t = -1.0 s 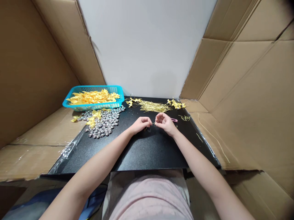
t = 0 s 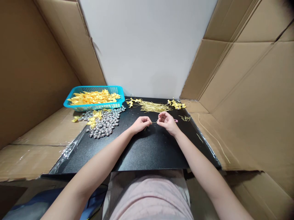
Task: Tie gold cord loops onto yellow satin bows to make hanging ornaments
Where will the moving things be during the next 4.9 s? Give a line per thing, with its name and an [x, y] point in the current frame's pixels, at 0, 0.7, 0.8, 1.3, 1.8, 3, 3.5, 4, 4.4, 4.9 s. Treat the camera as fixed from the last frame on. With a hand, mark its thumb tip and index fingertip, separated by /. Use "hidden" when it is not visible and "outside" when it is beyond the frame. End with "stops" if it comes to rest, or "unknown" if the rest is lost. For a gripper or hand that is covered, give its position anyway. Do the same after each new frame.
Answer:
gold cord: [149, 125] [148, 125] [148, 125] [148, 125] [150, 126] [149, 133] [148, 130] stops
pink thread snips: [175, 121] [175, 121] [175, 121] [175, 121] [175, 121] [169, 118] [160, 118] [157, 122] stops
right hand: [157, 123]/[160, 117] [157, 125]/[157, 120] [156, 125]/[155, 121] [157, 123]/[156, 122] [158, 121]/[157, 120] [165, 117]/[168, 120] [160, 116]/[158, 119] [157, 120]/[156, 125] stops

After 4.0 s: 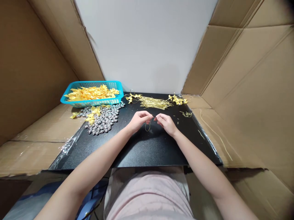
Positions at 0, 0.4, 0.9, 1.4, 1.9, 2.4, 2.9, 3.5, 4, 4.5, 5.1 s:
right hand: [156, 116]/[155, 121] [156, 116]/[155, 122] [155, 117]/[156, 122] [159, 112]/[158, 116] [154, 117]/[155, 120] [155, 117]/[156, 120] stops

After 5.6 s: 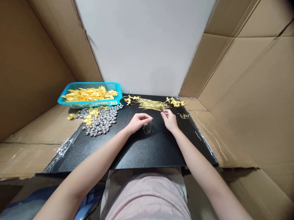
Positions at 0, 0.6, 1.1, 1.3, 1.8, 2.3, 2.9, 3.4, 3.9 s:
pink thread snips: [163, 112] [157, 103] [160, 104] stops
left hand: [153, 119]/[151, 121] [155, 121]/[152, 123] [156, 123]/[154, 126] [156, 126]/[154, 128] stops
right hand: [160, 112]/[161, 112] [154, 102]/[156, 100] [154, 124]/[153, 121] [154, 125]/[154, 126] [156, 126]/[154, 125] [157, 126]/[154, 125] [158, 122]/[157, 124] [157, 123]/[156, 125] [164, 117]/[162, 119]

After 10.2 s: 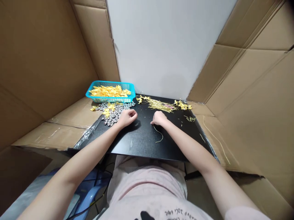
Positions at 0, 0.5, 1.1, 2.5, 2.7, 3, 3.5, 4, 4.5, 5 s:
gold cord: [160, 133] [162, 133] [160, 128] hidden hidden [178, 114] [160, 115] [133, 109] [136, 124] hidden
left hand: [139, 116]/[138, 115] [134, 116]/[135, 118] [136, 118]/[136, 119] [189, 116]/[189, 114] [190, 109]/[189, 107] [177, 95]/[177, 95] [148, 87]/[147, 91] [128, 89]/[126, 92] [132, 103]/[128, 108] [145, 117]/[144, 119]
right hand: [149, 117]/[150, 115] [148, 122]/[148, 119] [156, 113]/[156, 111] [221, 89]/[227, 91] [214, 85]/[219, 87] [178, 89]/[181, 93] [158, 102]/[161, 104] [158, 120]/[161, 120] unknown

